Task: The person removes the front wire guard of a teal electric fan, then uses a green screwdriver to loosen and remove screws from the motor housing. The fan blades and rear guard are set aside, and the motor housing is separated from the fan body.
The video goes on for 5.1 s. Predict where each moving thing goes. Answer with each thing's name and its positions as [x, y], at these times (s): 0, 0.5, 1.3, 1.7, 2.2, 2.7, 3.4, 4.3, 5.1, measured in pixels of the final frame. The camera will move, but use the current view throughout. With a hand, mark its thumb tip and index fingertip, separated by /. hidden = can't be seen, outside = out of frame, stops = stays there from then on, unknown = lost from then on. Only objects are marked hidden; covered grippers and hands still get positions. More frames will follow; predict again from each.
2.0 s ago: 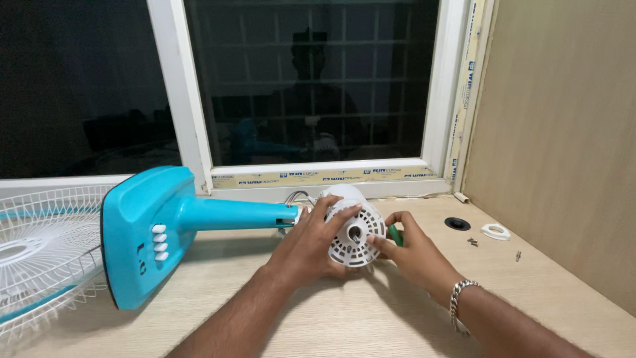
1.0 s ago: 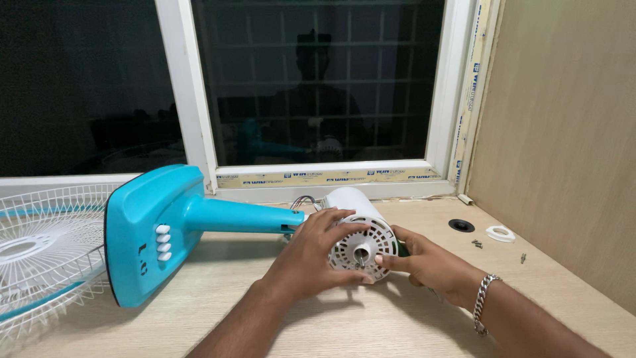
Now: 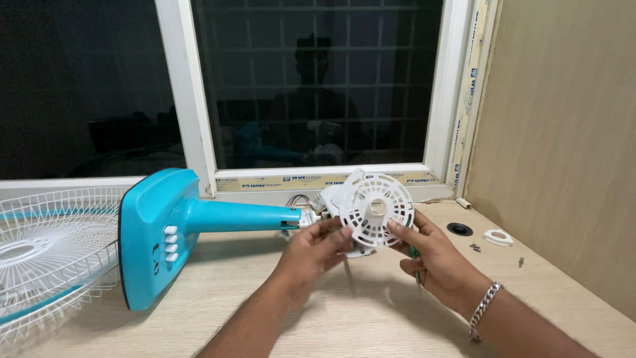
white round slotted motor cover: [377, 209] [366, 218] [367, 218] [370, 216] [371, 217] [360, 219] [364, 221] [384, 223] [446, 219]
green screwdriver: [414, 261] [405, 247] [389, 250] [395, 245] [398, 239] [520, 233] [500, 236] [442, 238] [488, 231]
small metal screw: hidden hidden [357, 246] [363, 247] [372, 246] [422, 245] [476, 245] hidden hidden
left hand: [350, 231]/[346, 228] [349, 237]/[354, 234] [354, 242]/[355, 238] [361, 243]/[363, 238] [359, 248]/[362, 238] [345, 238]/[347, 235] [348, 241]/[350, 236] [353, 241]/[352, 229] [365, 277]/[365, 246]
right hand: [392, 226]/[385, 217] [379, 232]/[387, 223] [363, 252]/[366, 235] [368, 245]/[374, 239] [374, 242]/[382, 237] [497, 242]/[511, 247] [483, 249]/[497, 252] [421, 233]/[411, 233] [471, 240]/[467, 236]

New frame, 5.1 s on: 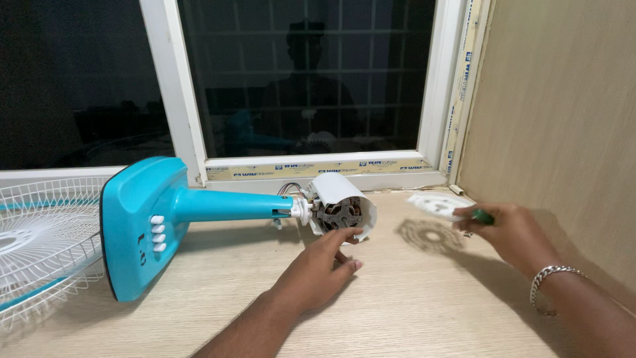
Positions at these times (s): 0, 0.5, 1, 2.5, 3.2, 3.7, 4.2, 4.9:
white round slotted motor cover: [439, 206] [422, 228] [396, 197] outside outside outside [10, 272] [10, 272]
green screwdriver: [481, 217] [453, 238] [458, 220] [380, 218] [133, 226] [277, 168] [383, 208] [391, 227]
white cylindrical motor housing: [340, 199] [340, 199] [340, 199] [340, 199] [340, 199] [340, 199] [340, 199] [325, 217]
left hand: [359, 265]/[358, 235] [346, 256]/[355, 249] [352, 261]/[343, 222] outside outside [164, 190]/[178, 169] [287, 219]/[285, 233] [279, 197]/[297, 214]
right hand: [464, 227]/[460, 223] [443, 253]/[435, 244] [430, 223]/[423, 210] [348, 224]/[353, 227] [104, 251]/[114, 242] [257, 182]/[269, 179] [357, 215]/[365, 199] [379, 216]/[380, 207]

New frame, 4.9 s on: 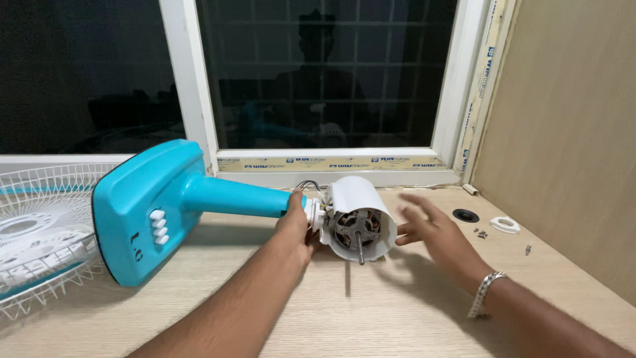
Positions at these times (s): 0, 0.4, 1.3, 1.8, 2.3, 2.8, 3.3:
teal fan body with motor: [219, 196] [226, 191] [238, 171] [256, 162] [250, 162] stops
green screwdriver: [413, 223] [418, 236] [418, 230] [424, 252] [422, 261] [443, 256] [509, 240]
white cylindrical motor housing: [359, 207] [365, 209] [374, 209] [366, 215] [360, 225] [385, 225] [461, 182]
left hand: [298, 188]/[315, 205] [301, 187]/[317, 206] [288, 161]/[326, 182] [292, 151]/[320, 175] [283, 157]/[305, 177] [283, 154]/[316, 179] [287, 157]/[327, 175]
right hand: [402, 211]/[402, 202] [394, 191]/[394, 226] [427, 175]/[393, 207] [414, 196]/[399, 186] [397, 219]/[394, 190] [420, 220]/[409, 190] [496, 187]/[502, 161]

